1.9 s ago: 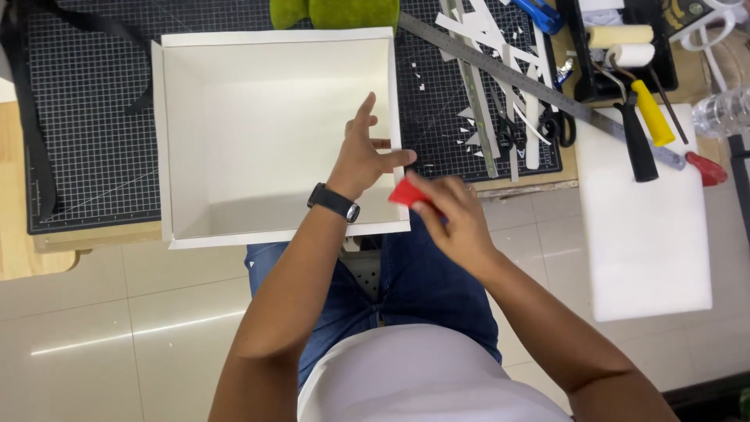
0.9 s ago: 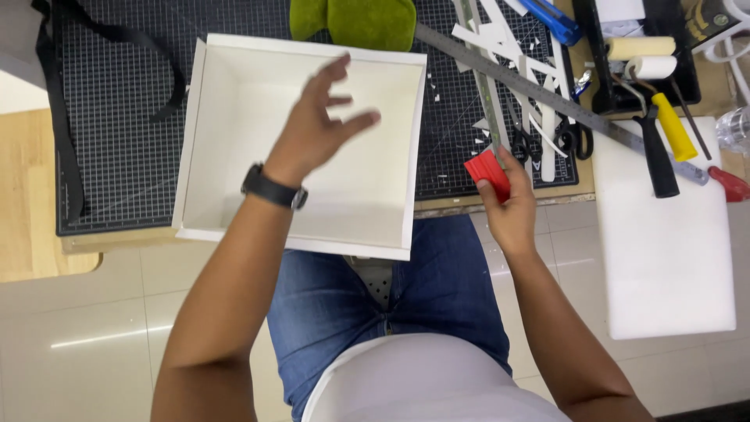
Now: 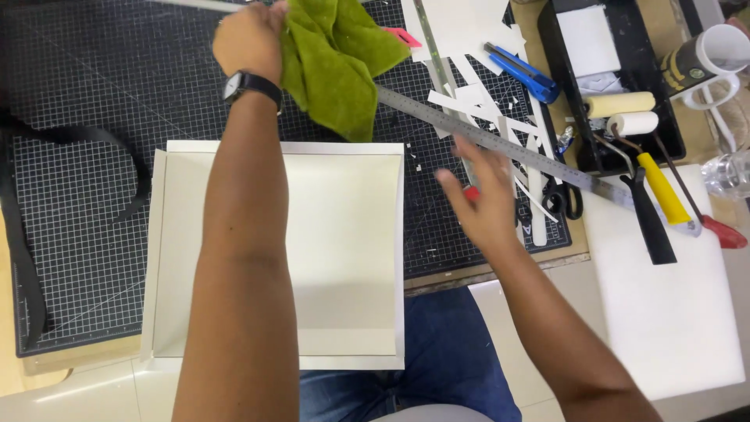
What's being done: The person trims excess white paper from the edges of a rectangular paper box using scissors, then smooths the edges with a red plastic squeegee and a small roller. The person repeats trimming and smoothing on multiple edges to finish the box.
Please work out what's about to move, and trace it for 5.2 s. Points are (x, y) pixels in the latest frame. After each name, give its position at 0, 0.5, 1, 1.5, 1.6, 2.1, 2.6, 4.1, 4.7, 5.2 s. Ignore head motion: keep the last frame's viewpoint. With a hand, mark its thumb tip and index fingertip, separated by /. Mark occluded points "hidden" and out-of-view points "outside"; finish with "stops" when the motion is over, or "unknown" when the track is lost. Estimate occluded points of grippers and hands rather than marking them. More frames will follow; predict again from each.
white paper box: (293, 252) (272, 247) (291, 216) (284, 225) (285, 225) (290, 219) (287, 223) (286, 210) stops
thin cardboard strip: (217, 6) (340, 194) (328, 318) (313, 322) (312, 321) (319, 316) (327, 317) (327, 313) (328, 320) (322, 319)
left hand: (278, 4)/(269, 38) (336, 209)/(342, 217) (384, 323)/(388, 317) (386, 307)/(383, 299) (387, 304)/(383, 297) (389, 306)/(384, 298) (339, 318)/(334, 312) (246, 347)/(229, 343) (251, 355)/(231, 351) (209, 314)/(181, 260)
right hand: (442, 175)/(456, 137) (355, 163)/(357, 147) (402, 221)/(410, 203) (409, 267)/(407, 261) (407, 303)/(399, 301) (409, 290)/(401, 290) (362, 317)/(355, 307) (251, 336)/(251, 333) (396, 297)/(421, 290) (548, 236)/(554, 230)

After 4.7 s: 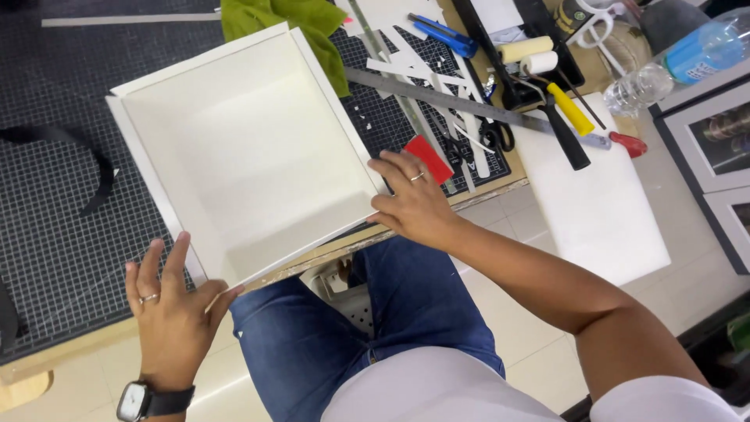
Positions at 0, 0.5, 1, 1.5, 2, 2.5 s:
white paper box: (248, 158) (251, 158) (254, 152) (255, 163) (264, 167) (262, 166)
white bone folder: (473, 135) (473, 135) (474, 149) (509, 195) (394, 156) (413, 161)
left hand: (240, 293)/(222, 294) (195, 253)/(161, 210) (174, 194)/(119, 170) (200, 228)/(139, 214) (244, 239)/(183, 240) (243, 231)/(168, 239)
right hand: (364, 218)/(384, 209) (489, 162)/(493, 155) (488, 181)/(501, 163) (515, 222)/(519, 218) (421, 185)/(404, 159) (438, 184)/(428, 180)

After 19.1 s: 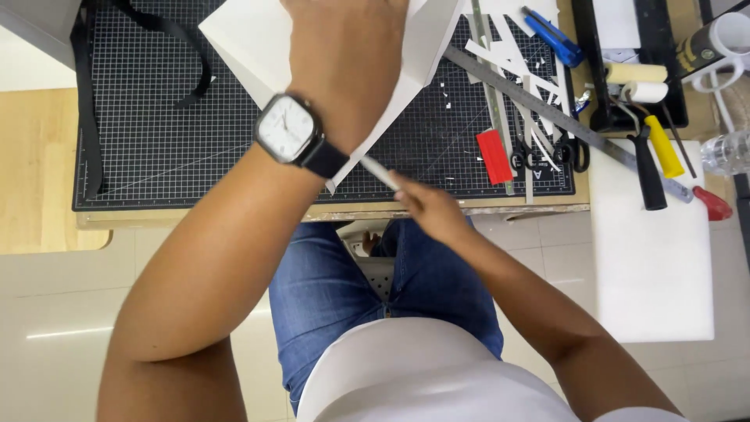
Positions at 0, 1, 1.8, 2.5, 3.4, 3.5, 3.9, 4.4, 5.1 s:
white paper box: (334, 59) (304, 144) (309, 158) (307, 154) (308, 151) (308, 151) (305, 154) (300, 153) (252, 93)
white bone folder: (383, 176) (501, 213) (481, 166) (444, 126) (443, 174) (441, 202) (450, 236) (518, 105) (483, 51)
left hand: (339, 15)/(371, 35) (395, 108)/(404, 121) (432, 160)/(397, 99) (421, 164)/(399, 119) (425, 164)/(397, 118) (426, 164)/(397, 118) (426, 160)/(401, 122) (425, 186)/(410, 151) (292, 88)/(267, 65)
right hand: (397, 198)/(391, 174) (479, 231)/(472, 214) (472, 184)/(476, 170) (446, 152)/(447, 136) (447, 197)/(443, 179) (440, 221)/(434, 202) (439, 241)/(434, 225) (521, 137)/(531, 117) (522, 165)/(535, 159)

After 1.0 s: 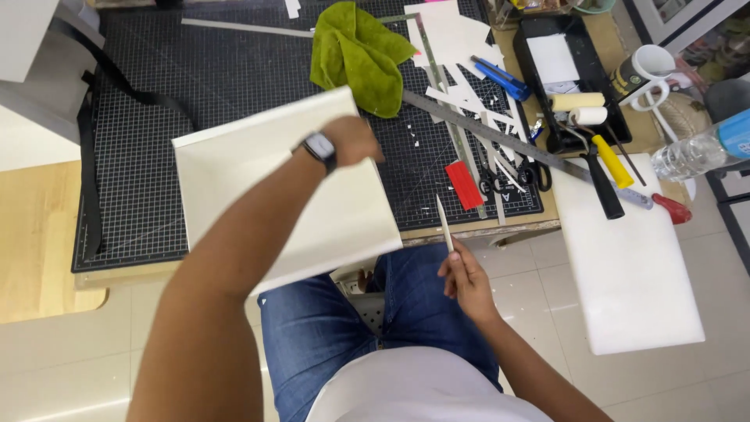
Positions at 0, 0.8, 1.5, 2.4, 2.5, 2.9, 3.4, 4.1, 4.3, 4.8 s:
white paper box: (287, 190) (290, 202) (288, 199) (289, 196) (289, 196) (287, 199) (281, 198) (228, 151) (222, 156) (230, 149)
white bone folder: (446, 231) (418, 192) (385, 162) (383, 201) (383, 224) (395, 252) (452, 140) (416, 100) stops
small black-handled scissors: (492, 176) (492, 176) (492, 176) (492, 176) (492, 176) (492, 176) (492, 174) (492, 172) (506, 175) (469, 208)
left hand: (366, 151)/(377, 162) (402, 193)/(366, 144) (392, 198)/(370, 160) (395, 197)/(368, 160) (396, 197)/(369, 160) (396, 194)/(373, 163) (398, 217)/(383, 187) (260, 144)/(240, 128) (277, 141)/(272, 123) (314, 131)/(330, 128)
right hand: (456, 254)/(449, 239) (442, 211)/(445, 198) (415, 185)/(414, 171) (419, 225)/(414, 210) (415, 248)/(407, 231) (415, 266)/(409, 252) (484, 165)/(489, 147) (493, 190)/(504, 184) (510, 198)/(521, 191) (453, 230)/(462, 230)

